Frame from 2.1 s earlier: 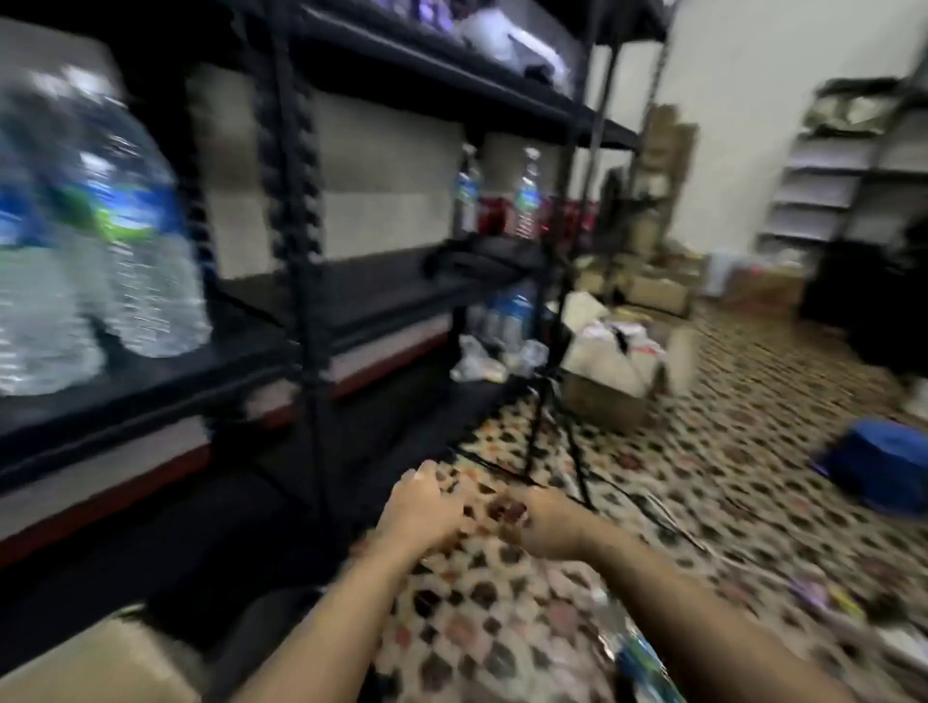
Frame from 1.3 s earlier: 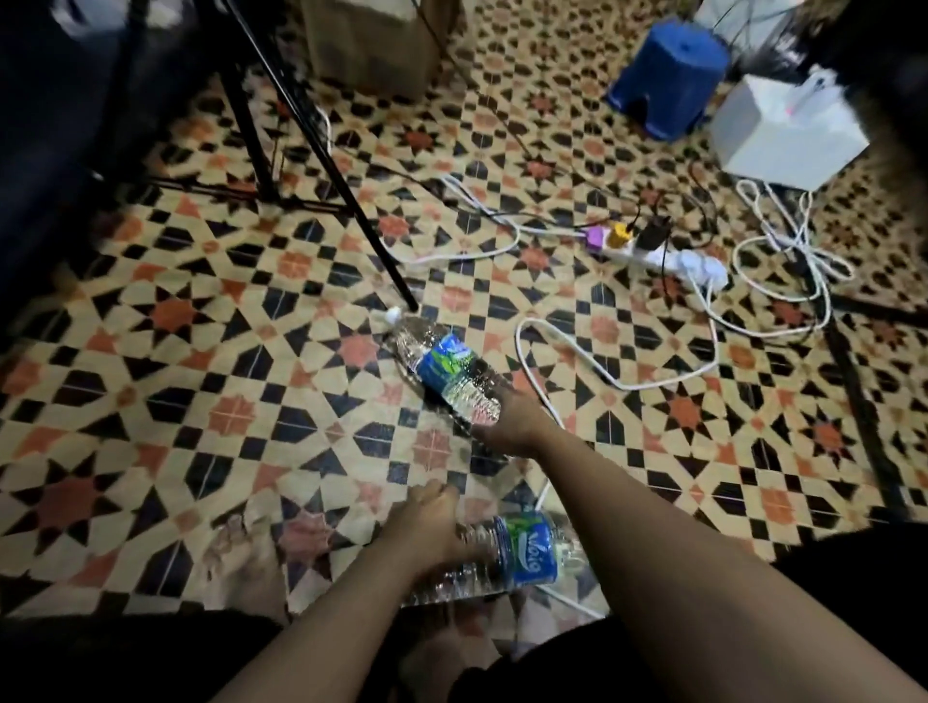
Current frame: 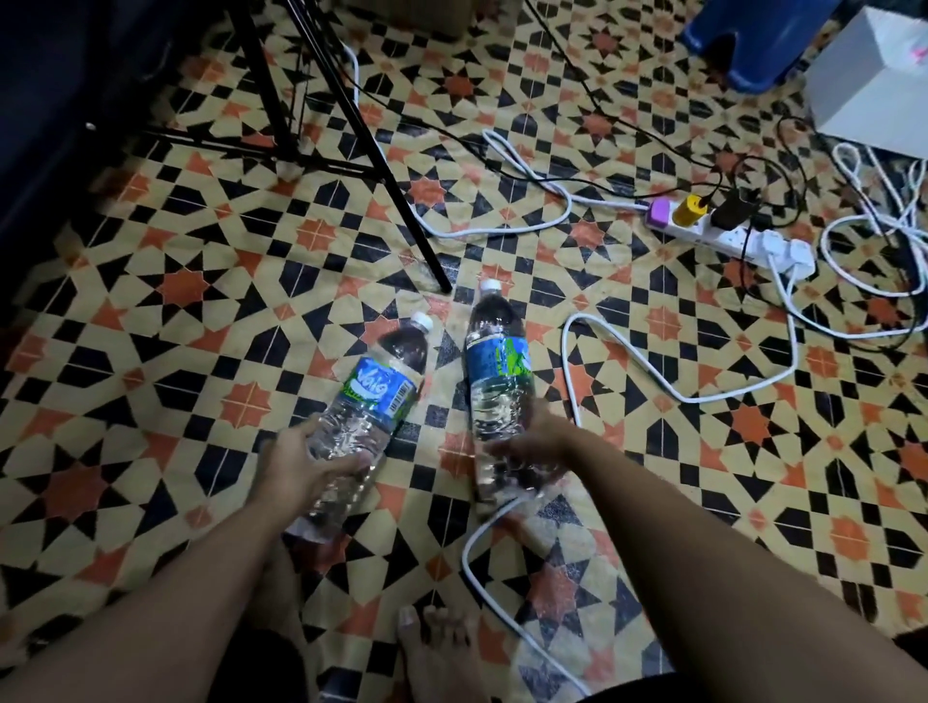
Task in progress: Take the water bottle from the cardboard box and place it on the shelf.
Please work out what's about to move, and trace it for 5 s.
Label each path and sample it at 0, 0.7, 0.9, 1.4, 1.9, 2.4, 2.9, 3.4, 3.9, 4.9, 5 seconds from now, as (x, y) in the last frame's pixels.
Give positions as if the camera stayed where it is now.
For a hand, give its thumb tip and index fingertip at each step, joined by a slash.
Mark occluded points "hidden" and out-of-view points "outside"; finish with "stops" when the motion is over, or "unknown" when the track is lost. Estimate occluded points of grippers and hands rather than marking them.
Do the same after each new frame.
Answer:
clear water bottle with blue-green label: (500, 391) (469, 427) (467, 431) (467, 448) (468, 446) (323, 296) hidden hidden hidden hidden hidden
clear water bottle with blue-green label: (362, 423) (383, 420) (390, 422) (398, 424) (373, 442) outside hidden hidden hidden hidden hidden
left hand: (372, 461)/(337, 433) (417, 442)/(349, 410) (429, 438)/(346, 410) (435, 439)/(362, 411) (411, 451)/(346, 430) (180, 287)/(93, 294) unknown
right hand: (488, 451)/(534, 410) (427, 443)/(509, 431) (434, 430)/(507, 433) (425, 448)/(495, 444) (431, 451)/(494, 444) (224, 318)/(387, 261) unknown

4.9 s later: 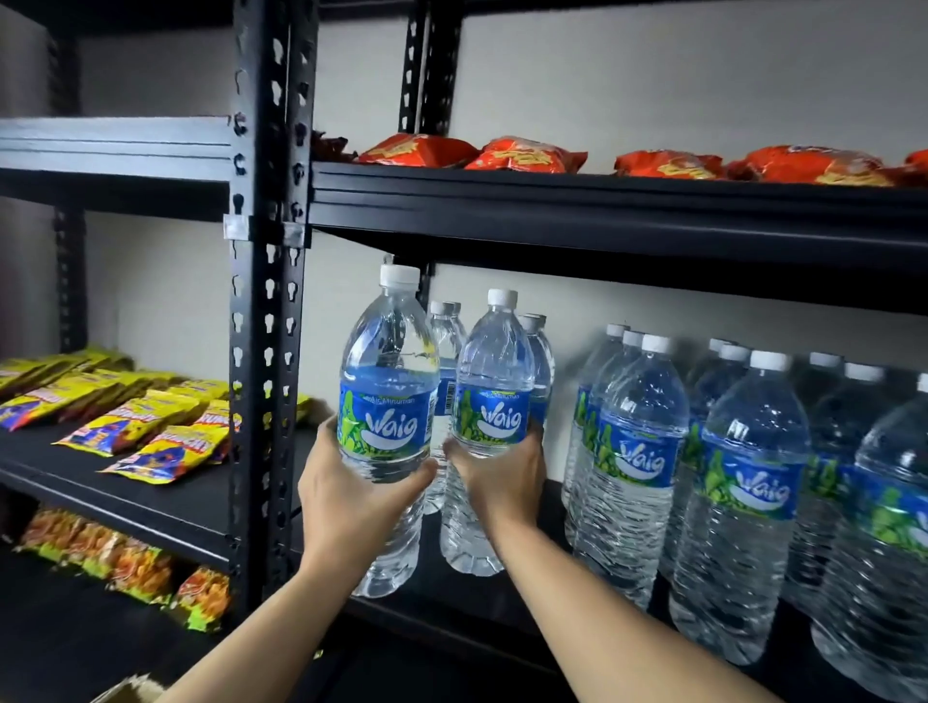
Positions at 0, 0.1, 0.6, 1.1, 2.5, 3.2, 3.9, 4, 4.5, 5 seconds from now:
clear water bottle with blue-green label: (489, 435) (488, 444) (496, 452) stops
left hand: (436, 463)/(364, 416) (439, 463)/(366, 417) (440, 463)/(369, 422) (441, 455)/(369, 412) (439, 448)/(387, 414) (425, 489)/(366, 449) (425, 521)/(383, 470) stops
right hand: (447, 435)/(513, 429) (441, 437)/(498, 439) (448, 480)/(529, 433) (451, 483)/(534, 444) (454, 551)/(494, 503) (456, 549)/(501, 506) (460, 548)/(501, 502) (459, 547)/(503, 502) (457, 548)/(498, 508) (456, 547)/(497, 507)

